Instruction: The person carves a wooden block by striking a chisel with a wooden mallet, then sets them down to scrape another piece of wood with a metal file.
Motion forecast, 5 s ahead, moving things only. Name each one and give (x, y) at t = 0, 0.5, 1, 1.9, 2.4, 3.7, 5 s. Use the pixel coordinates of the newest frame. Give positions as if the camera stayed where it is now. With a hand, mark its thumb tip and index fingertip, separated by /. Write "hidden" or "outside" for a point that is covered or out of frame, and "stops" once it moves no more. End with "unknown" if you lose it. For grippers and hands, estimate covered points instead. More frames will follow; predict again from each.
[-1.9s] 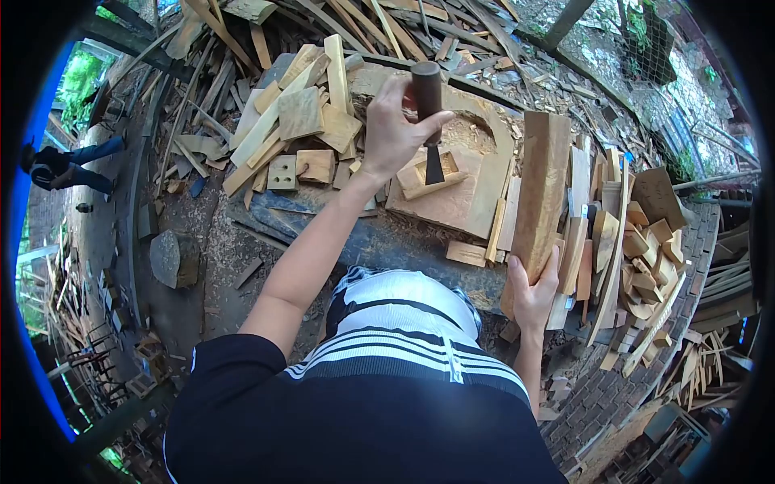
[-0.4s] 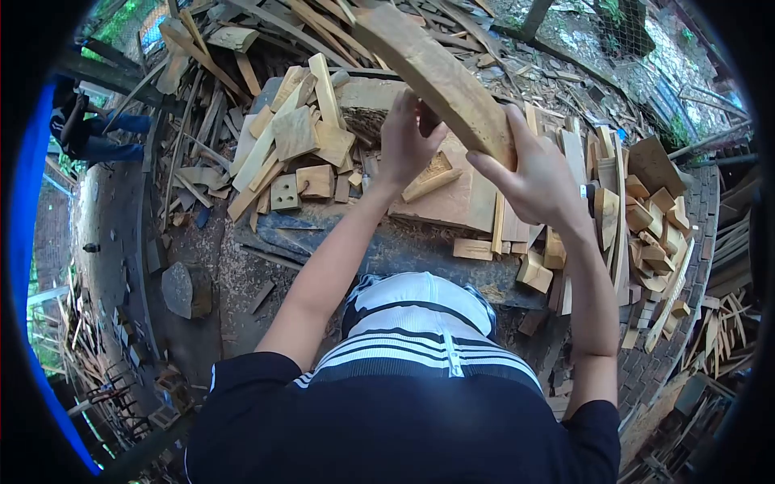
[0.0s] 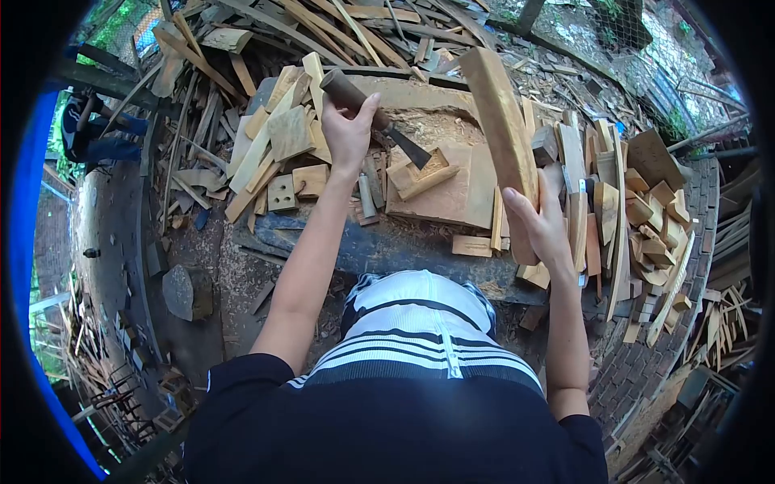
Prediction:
chisel with dark wooden handle: (375, 119) (423, 99) (430, 112) (394, 114) (430, 105) (435, 163) hidden
long wooden beam mallet: (506, 148) (511, 156) (446, 88) (507, 131) (524, 85) (495, 204) (495, 204)
left hand: (380, 95)/(358, 91) (448, 103)/(419, 86) (454, 107)/(434, 83) (402, 96)/(378, 87) (454, 110)/(428, 92) (439, 151)/(418, 131) unknown
right hand: (508, 191)/(518, 171) (514, 192)/(521, 179) (490, 142)/(513, 105) (521, 165)/(522, 149) (539, 122)/(542, 93) (502, 215)/(492, 225) unknown

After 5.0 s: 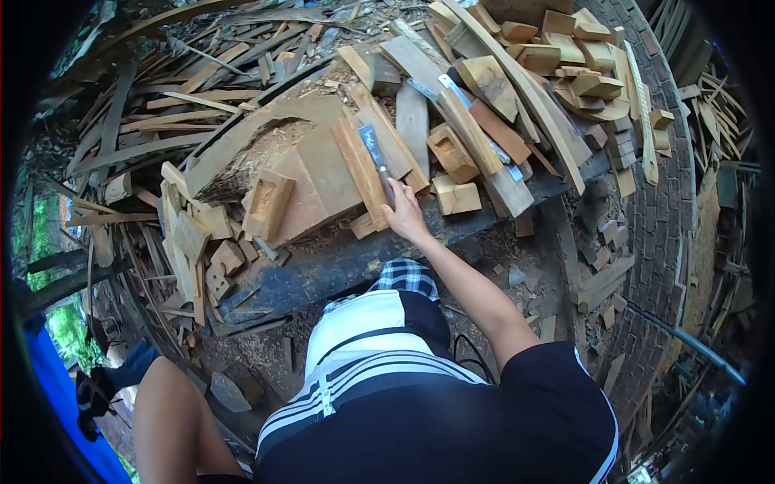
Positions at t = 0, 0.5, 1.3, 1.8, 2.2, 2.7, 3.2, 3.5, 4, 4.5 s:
wooden block with carved rectangular recess: (268, 204) (268, 204) (268, 204) (268, 204) (268, 204) (268, 204) (268, 204) (268, 204) (233, 240) (242, 232)
flat metal file: hidden hidden hidden (456, 112) (435, 95) (409, 124) (340, 136) (306, 142) (228, 182) (242, 196)
square grey-brown wooden slab: (212, 223) (212, 223) (212, 223) (212, 223) (212, 223) (212, 223) (212, 223) (206, 223) (205, 260) (257, 232)

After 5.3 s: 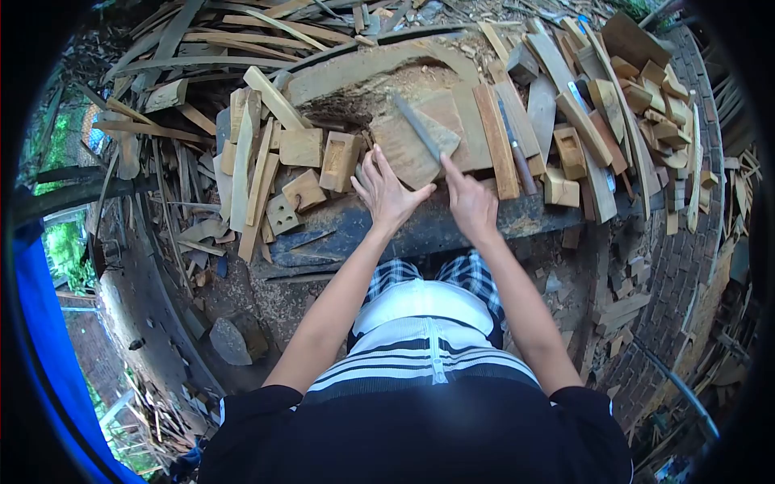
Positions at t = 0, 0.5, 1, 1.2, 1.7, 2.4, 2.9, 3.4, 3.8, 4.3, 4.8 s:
flat metal file: (430, 143) (437, 130) (417, 163) (437, 141) (424, 158) (422, 156) (435, 133) (412, 157) (410, 159) (432, 139) (439, 125)
right hand: (450, 180)/(445, 156) (449, 173)/(445, 147) (435, 204)/(432, 177) (449, 177)/(448, 154) (438, 197)/(436, 172) (442, 193)/(438, 169) (448, 169)/(449, 145) (430, 200)/(425, 175) (437, 194)/(433, 168) (449, 174)/(446, 151) (449, 163)/(447, 141)

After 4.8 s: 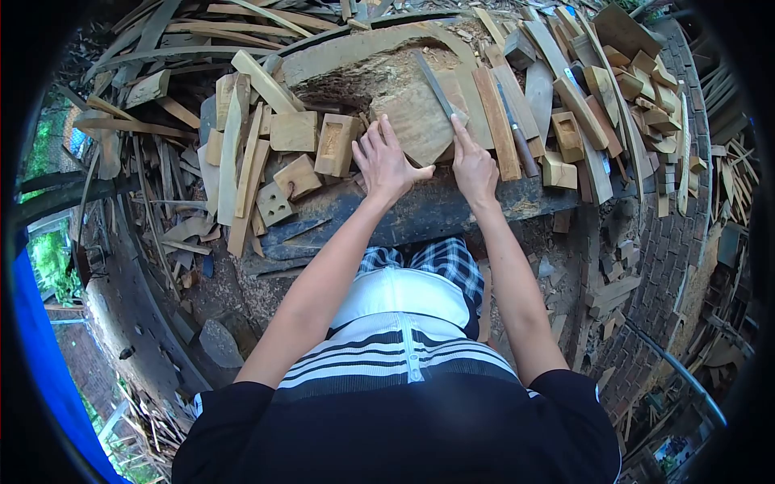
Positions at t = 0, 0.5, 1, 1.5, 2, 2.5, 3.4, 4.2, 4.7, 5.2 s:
flat metal file: (446, 104) (418, 133) (428, 125) (443, 106) (436, 126) (441, 122) (430, 124) (414, 139) (441, 123) (451, 107)
right hand: (457, 143)/(455, 120) (438, 173)/(432, 148) (450, 164)/(444, 139) (457, 148)/(455, 121) (450, 164)/(448, 138) (457, 165)/(456, 139) (446, 163)/(442, 138) (440, 172)/(438, 145) (454, 159)/(453, 133) (461, 145)/(461, 121)

